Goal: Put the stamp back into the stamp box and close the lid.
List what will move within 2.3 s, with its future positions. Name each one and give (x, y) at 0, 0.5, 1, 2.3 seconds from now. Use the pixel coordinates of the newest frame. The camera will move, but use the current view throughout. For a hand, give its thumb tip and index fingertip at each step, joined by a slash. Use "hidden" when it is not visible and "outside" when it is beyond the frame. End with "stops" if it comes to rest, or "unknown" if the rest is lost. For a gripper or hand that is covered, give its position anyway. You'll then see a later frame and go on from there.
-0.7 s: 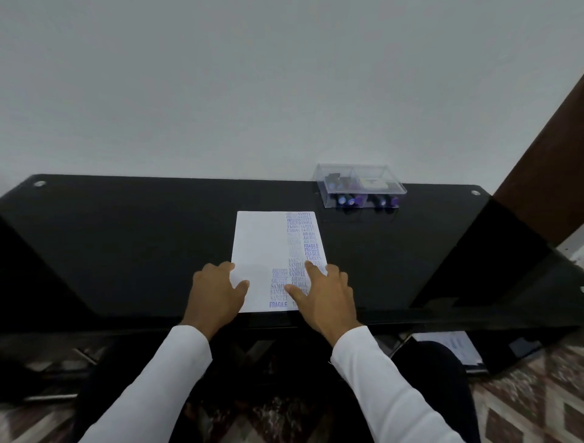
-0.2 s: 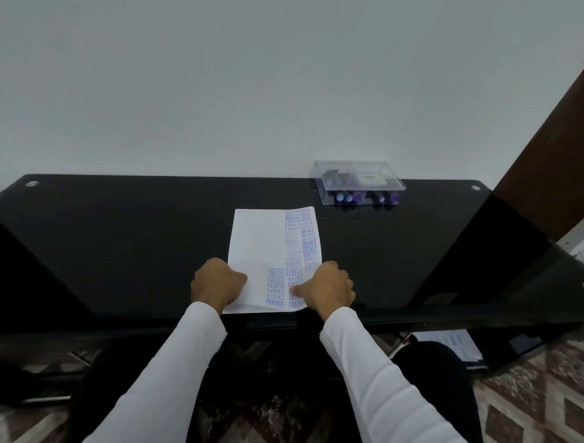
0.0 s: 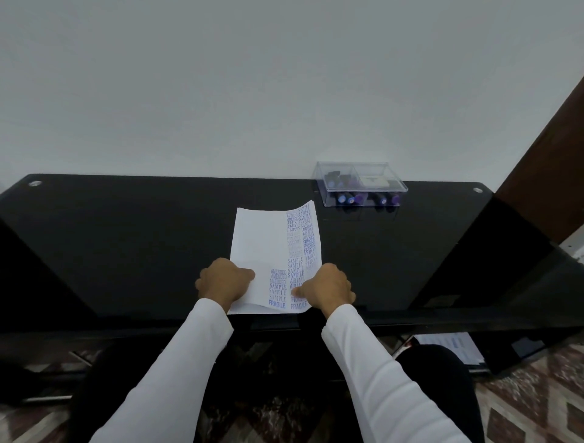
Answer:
white paper sheet with blue stamp marks: (276, 259) (277, 260) (272, 252) (275, 206)
left hand: (250, 272)/(237, 277) (250, 270)/(245, 270) (225, 266)/(239, 259) (246, 213)/(247, 212)
right hand: (291, 290)/(319, 277) (292, 293)/(316, 274) (313, 264)/(307, 259) (295, 208)/(305, 204)

